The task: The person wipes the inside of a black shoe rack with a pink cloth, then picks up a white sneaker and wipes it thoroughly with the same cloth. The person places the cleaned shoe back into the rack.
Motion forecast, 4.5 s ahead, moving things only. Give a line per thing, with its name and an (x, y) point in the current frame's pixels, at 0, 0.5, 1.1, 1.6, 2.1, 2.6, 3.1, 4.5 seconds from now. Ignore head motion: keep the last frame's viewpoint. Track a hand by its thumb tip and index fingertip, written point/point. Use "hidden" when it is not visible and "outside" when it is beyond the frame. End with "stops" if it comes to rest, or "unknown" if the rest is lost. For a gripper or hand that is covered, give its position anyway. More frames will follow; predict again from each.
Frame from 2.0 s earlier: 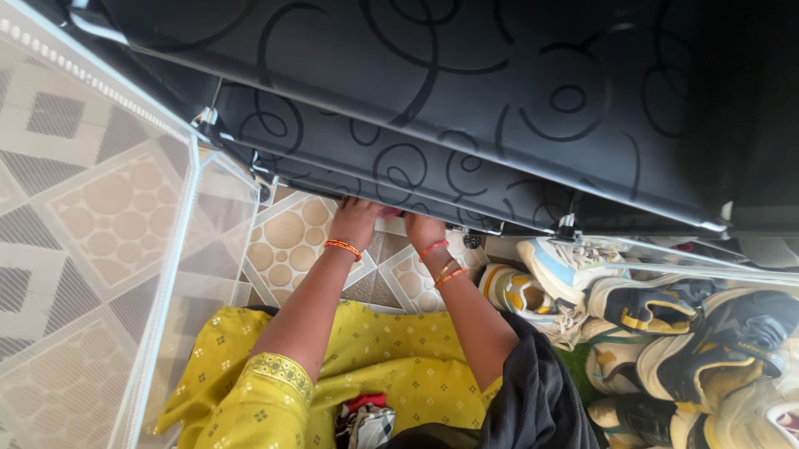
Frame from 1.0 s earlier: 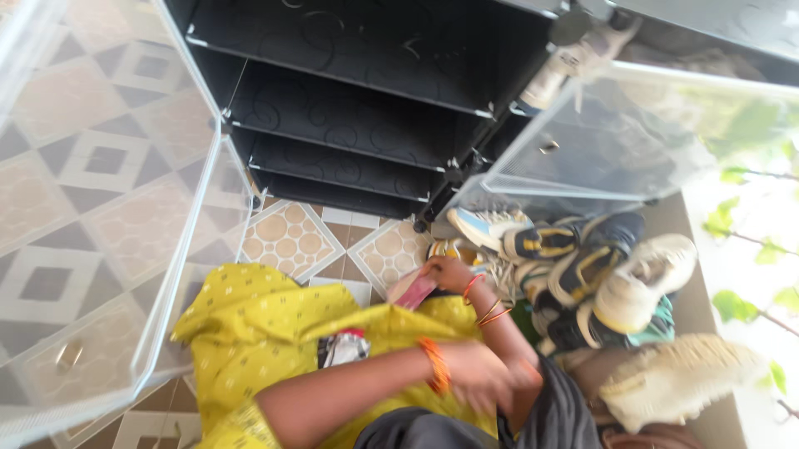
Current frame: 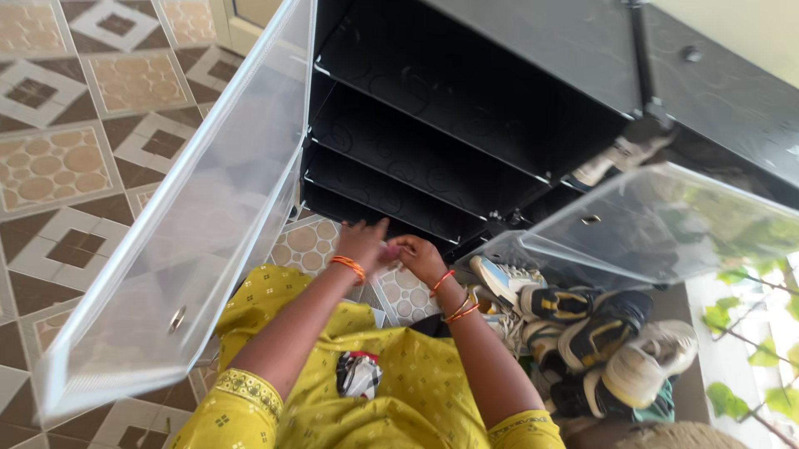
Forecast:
pink cloth: (391, 252) (351, 206) (351, 210) (396, 230) (415, 238) (344, 205) (326, 238) (393, 264)
left hand: (390, 263)/(386, 224) (343, 196)/(348, 187) (349, 215)/(345, 190) (394, 230)/(392, 210) (403, 245)/(414, 228) (340, 224)/(340, 214) (320, 239)/(316, 240) (391, 263)/(389, 252)
right hand: (400, 254)/(395, 245) (361, 212)/(357, 198) (356, 218)/(353, 193) (398, 234)/(401, 215) (406, 249)/(421, 229) (350, 223)/(349, 205) (337, 239)/(330, 229) (396, 265)/(397, 253)

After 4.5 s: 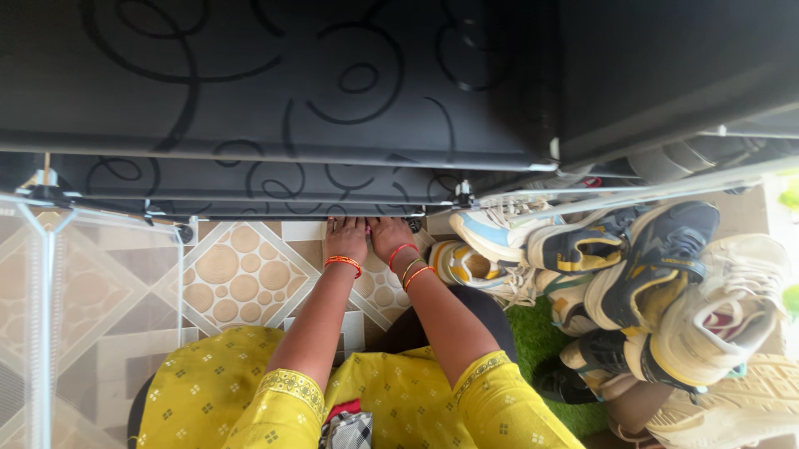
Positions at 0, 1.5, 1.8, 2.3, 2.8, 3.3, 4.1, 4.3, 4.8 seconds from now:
pink cloth: (368, 228) (386, 138) (361, 137) (222, 136) (154, 135) (296, 148) (540, 92) (488, 79) outside
left hand: (366, 227)/(360, 211) (372, 158)/(380, 128) (341, 162)/(346, 127) (219, 164)/(206, 123) (199, 194)/(169, 164) (315, 206)/(297, 170) (467, 154)/(476, 81) (416, 126)/(413, 76) (171, 109)/(135, 30)
right hand: (372, 230)/(368, 214) (388, 163)/(402, 112) (353, 172)/(363, 119) (230, 160)/(222, 107) (199, 184)/(151, 154) (313, 192)/(288, 157) (458, 156)/(528, 66) (418, 131)/(474, 56) (192, 89)/outside

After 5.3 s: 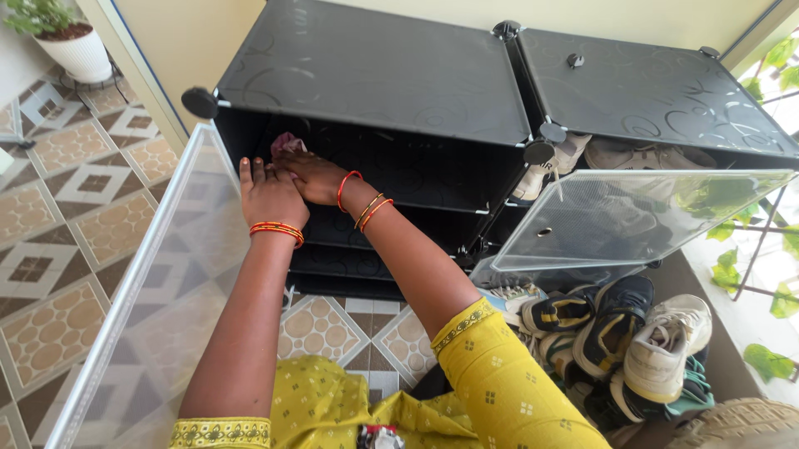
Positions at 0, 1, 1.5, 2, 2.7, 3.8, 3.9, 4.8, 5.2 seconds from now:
pink cloth: (287, 147) hidden hidden (307, 164) (453, 191) (441, 414) (450, 417) (457, 443) (472, 434)
left hand: (291, 184)/(276, 164) (407, 127)/(395, 118) (323, 145)/(316, 134) (311, 221)/(300, 194) (434, 219)/(434, 196) (422, 400)/(420, 377) (429, 415)/(423, 382) outside outside
right hand: (289, 178)/(272, 160) (413, 139)/(421, 116) (330, 144)/(335, 118) (306, 208)/(294, 173) (440, 227)/(447, 191) (438, 421)/(441, 419) (443, 427)/(447, 423) (464, 446)/(460, 433) (479, 442)/(473, 425)

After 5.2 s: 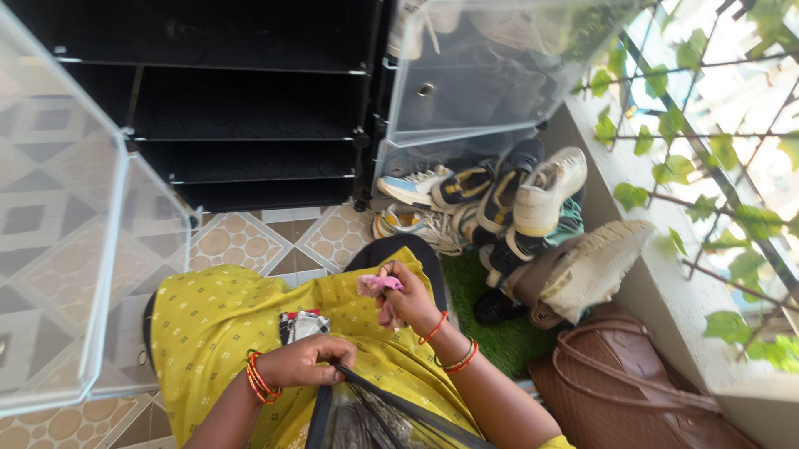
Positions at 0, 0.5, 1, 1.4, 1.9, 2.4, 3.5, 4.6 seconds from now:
pink cloth: (380, 287) (426, 261) (550, 218) (522, 211) (490, 230) (354, 261) (321, 273) (323, 244)
white sneaker with beige trim: (549, 191) (549, 191) (549, 191) (545, 174) (503, 167) (336, 198) (348, 230) (338, 247)
left hand: (341, 379)/(333, 375) (386, 305)/(398, 306) (510, 228)/(520, 187) (505, 208)/(514, 190) (468, 222)/(480, 203) (323, 273)/(326, 246) (267, 265)/(279, 266) (260, 268)/(273, 272)
right hand: (387, 292)/(379, 280) (424, 267)/(423, 250) (542, 228)/(547, 203) (516, 221)/(535, 184) (479, 235)/(489, 202) (342, 272)/(334, 243) (285, 314)/(263, 304) (301, 267)/(288, 262)

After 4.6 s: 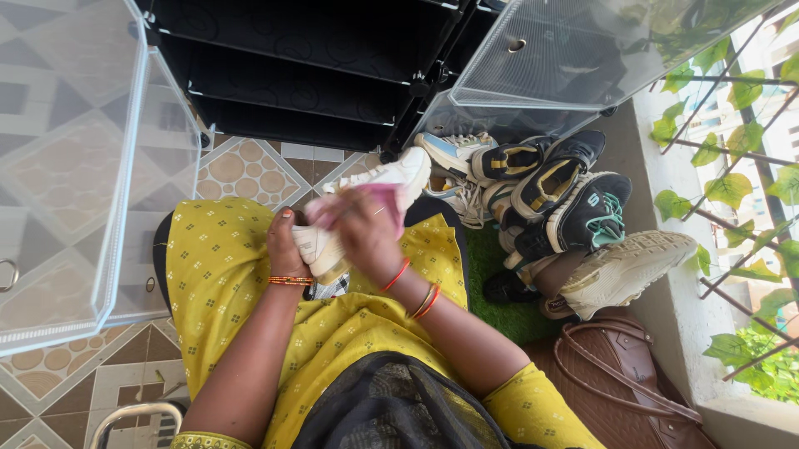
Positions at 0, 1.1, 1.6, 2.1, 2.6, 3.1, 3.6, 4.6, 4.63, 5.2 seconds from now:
pink cloth: (368, 206) (364, 232) (378, 203) (382, 201) (416, 231) (413, 206) (370, 190) (368, 222) (370, 224) (364, 199)
white sneaker with beige trim: (368, 206) (370, 205) (364, 224) (372, 244) (351, 236) (351, 224) (352, 242) (331, 216) (331, 217) (345, 241)
left hand: (287, 214)/(299, 221) (290, 208)/(303, 220) (362, 235)/(360, 205) (395, 253)/(382, 234) (319, 226)/(352, 206) (307, 235)/(357, 203) (321, 245)/(360, 204) (335, 225)/(339, 213) (330, 223)/(336, 213) (278, 216)/(321, 201)
right hand: (342, 226)/(329, 219) (334, 258)/(324, 224) (377, 214)/(371, 190) (390, 210)/(375, 198) (372, 247)/(368, 208) (362, 238)/(361, 201) (364, 201)/(368, 187) (357, 244)/(357, 206) (351, 252)/(352, 211) (379, 214)/(372, 191)

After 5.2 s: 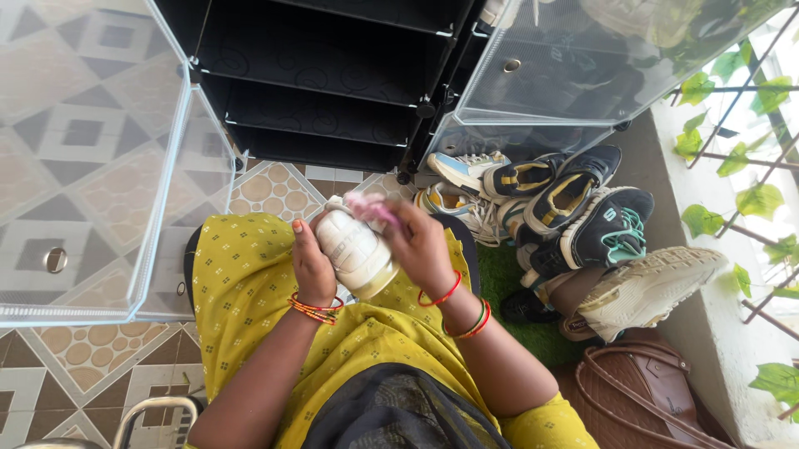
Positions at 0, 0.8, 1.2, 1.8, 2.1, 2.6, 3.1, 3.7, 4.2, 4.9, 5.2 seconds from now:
pink cloth: (372, 210) (358, 220) (352, 237) (390, 214) (386, 215) (378, 216) (370, 225) (404, 223) (393, 151) (400, 173) (386, 193)
white sneaker with beige trim: (355, 249) (344, 251) (340, 253) (367, 259) (354, 230) (373, 173) (371, 175) (369, 189) (377, 218) (378, 223) (371, 218)
left hand: (294, 225)/(335, 213) (289, 229)/(333, 213) (292, 227)/(332, 213) (338, 271)/(361, 264) (385, 295)/(367, 273) (372, 270)/(369, 237) (368, 269)/(363, 223) (352, 262)/(351, 229) (355, 276)/(358, 238) (350, 281)/(355, 246) (343, 278)/(347, 242)
right hand: (386, 224)/(380, 202) (373, 246)/(364, 235) (367, 263)/(356, 234) (377, 221)/(371, 196) (379, 224)/(368, 190) (383, 220)/(380, 180) (367, 230)/(363, 195) (373, 248)/(361, 236) (401, 161)/(395, 146) (414, 184)/(412, 179) (406, 207)/(396, 200)

